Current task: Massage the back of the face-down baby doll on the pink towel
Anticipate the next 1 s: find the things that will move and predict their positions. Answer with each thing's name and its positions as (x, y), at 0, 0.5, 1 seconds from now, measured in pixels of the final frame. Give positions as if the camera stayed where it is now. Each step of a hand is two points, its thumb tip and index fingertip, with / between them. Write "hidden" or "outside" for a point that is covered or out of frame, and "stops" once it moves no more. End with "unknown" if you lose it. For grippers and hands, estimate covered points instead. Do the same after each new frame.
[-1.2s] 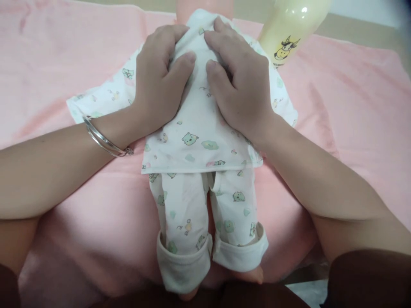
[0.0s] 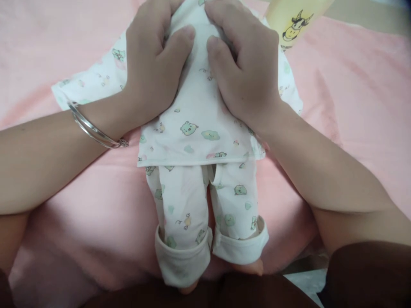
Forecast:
right hand: (218, 47)/(194, 31) (217, 57)/(199, 16) (216, 58)/(198, 16)

